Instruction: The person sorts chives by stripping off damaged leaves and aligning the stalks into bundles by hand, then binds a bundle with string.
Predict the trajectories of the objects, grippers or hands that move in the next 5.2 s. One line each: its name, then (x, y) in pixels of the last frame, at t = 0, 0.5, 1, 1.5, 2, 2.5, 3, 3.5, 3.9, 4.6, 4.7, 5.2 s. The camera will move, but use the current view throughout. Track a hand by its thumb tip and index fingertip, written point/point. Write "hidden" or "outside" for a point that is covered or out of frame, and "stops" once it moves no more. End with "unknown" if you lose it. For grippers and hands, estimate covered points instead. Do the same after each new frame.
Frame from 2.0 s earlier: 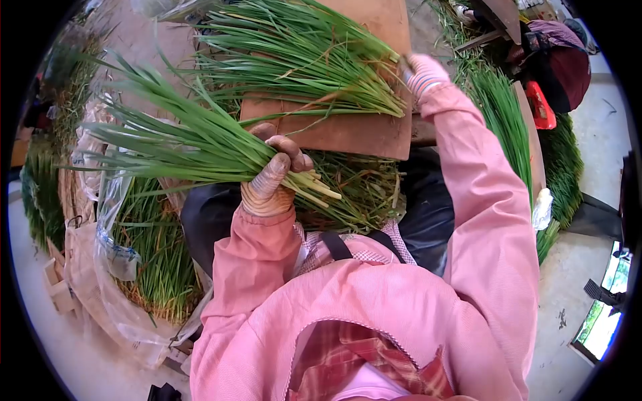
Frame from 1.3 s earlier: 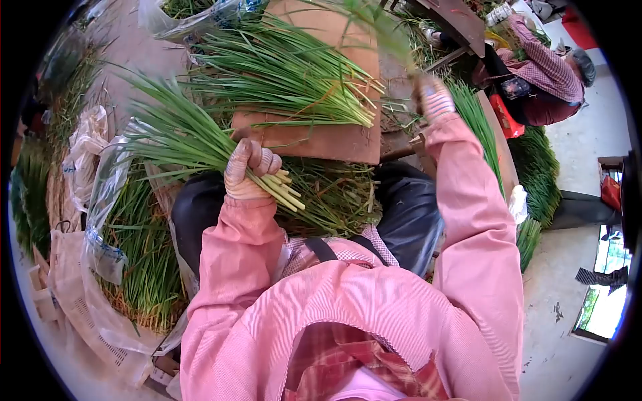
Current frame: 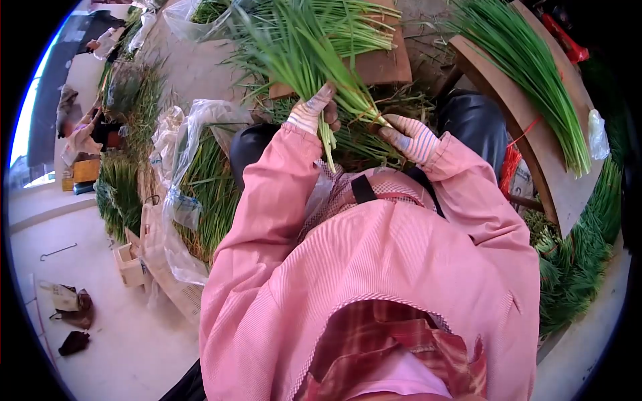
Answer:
handful of green chives: (294, 62) (304, 68) (281, 78) (183, 76) (259, 92) (287, 88) (285, 85) (229, 71) (225, 59) (253, 71) (241, 74) (283, 91)
small sprig of chives: (336, 68) (344, 71) (342, 63) (341, 57) (339, 52) (320, 94) hidden hidden hidden hidden hidden hidden
left hand: (330, 88)/(329, 92) (352, 97)/(347, 98) (325, 87)/(322, 95) (225, 69)/(224, 75) (281, 95)/(287, 114) (322, 98)/(324, 115) (331, 104)/(330, 109) (271, 64)/(274, 72) (264, 60)/(267, 67) (277, 75)/(285, 77) (268, 75)/(273, 77) (315, 99)/(317, 97)
right hand: (382, 130)/(372, 123) (361, 105)/(355, 94) (349, 82)/(343, 80) (408, 142)/(409, 123) (379, 107)/(381, 108) (363, 142)/(358, 125) (349, 105)/(347, 94) (362, 95)/(357, 100) (368, 105)/(372, 89) (368, 132)/(370, 138) (402, 158)/(404, 156) (388, 81)/(384, 93)

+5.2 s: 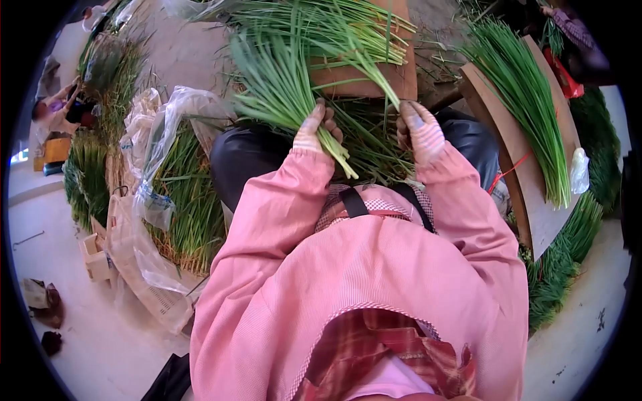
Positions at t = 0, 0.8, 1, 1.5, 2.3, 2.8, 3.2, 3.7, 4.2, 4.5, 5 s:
handful of green chives: (284, 92) (282, 100) (262, 100) (242, 55) (229, 63) (230, 73) (282, 110) (317, 81) (276, 71) (216, 56) (354, 20)
small sprig of chives: hidden hidden hidden hidden outside outside (348, 63) (340, 90) hidden hidden hidden
left hand: (318, 107)/(320, 104) (321, 119)/(329, 105) (307, 109)/(304, 94) (269, 55)/(273, 41) (288, 59)/(285, 53) (285, 68)/(287, 62) (337, 131)/(330, 124) (344, 97)/(347, 95) (322, 81)/(315, 77) (268, 50)/(272, 51) (384, 43)/(378, 32)
right hand: (403, 103)/(395, 113) (354, 137)/(353, 142) (369, 118)/(372, 113) (357, 113)/(360, 108) outside outside (395, 119)/(391, 129) (378, 159)/(381, 160) (361, 133)/(358, 133) (397, 161)/(394, 155) (371, 9)/outside

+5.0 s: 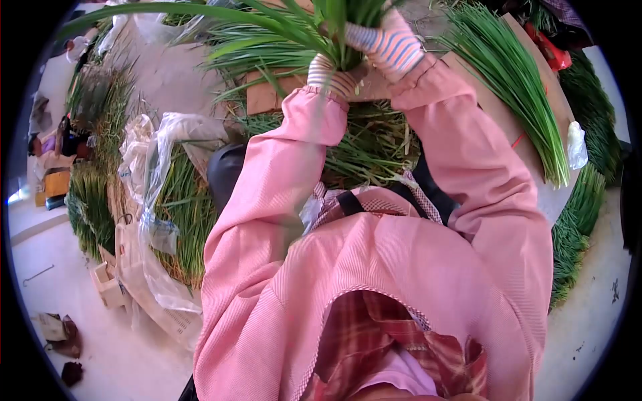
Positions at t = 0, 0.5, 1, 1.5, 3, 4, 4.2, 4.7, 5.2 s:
handful of green chives: (323, 28) (297, 26) (416, 29) (503, 134) (522, 104) hidden hidden hidden hidden
large bundle of trimmed chives: (509, 85) (509, 85) (509, 85) (509, 85) (525, 85) (524, 71) (540, 86) (548, 98) (559, 98)
small clear plastic bag with white contents: (576, 145) (576, 145) (576, 145) (576, 145) (576, 145) (576, 145) (576, 145) (576, 146) (592, 173)
left hand: (359, 45)/(351, 35) (362, 31)/(352, 18) (497, 84)/(493, 75) (500, 95)/(500, 94) (538, 148)/(562, 136) (539, 144)/(562, 131) (542, 148)/(560, 135) (537, 146)/(557, 130) (548, 158)/(573, 140)
right hand: (332, 18)/outside outside (473, 129)/(486, 98) (517, 210)/(531, 183) (556, 165)/(560, 151) (543, 158)/(558, 137) (556, 152)/(566, 145) (580, 150)/(592, 163) (607, 170)/(608, 169)

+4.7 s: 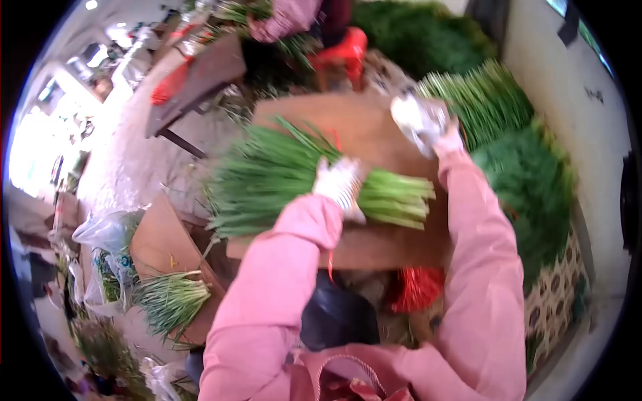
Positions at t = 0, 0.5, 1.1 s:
large bundle of trimmed chives: (306, 180) (286, 194) (247, 335)
small clear plastic bag with white contents: (417, 122) (447, 135) (270, 342)
left hand: (359, 217)/(365, 168) (366, 228)/(373, 170) (221, 317)/(239, 306)
right hand: (418, 129)/(447, 107) (455, 104)/(456, 96) outside/(268, 372)

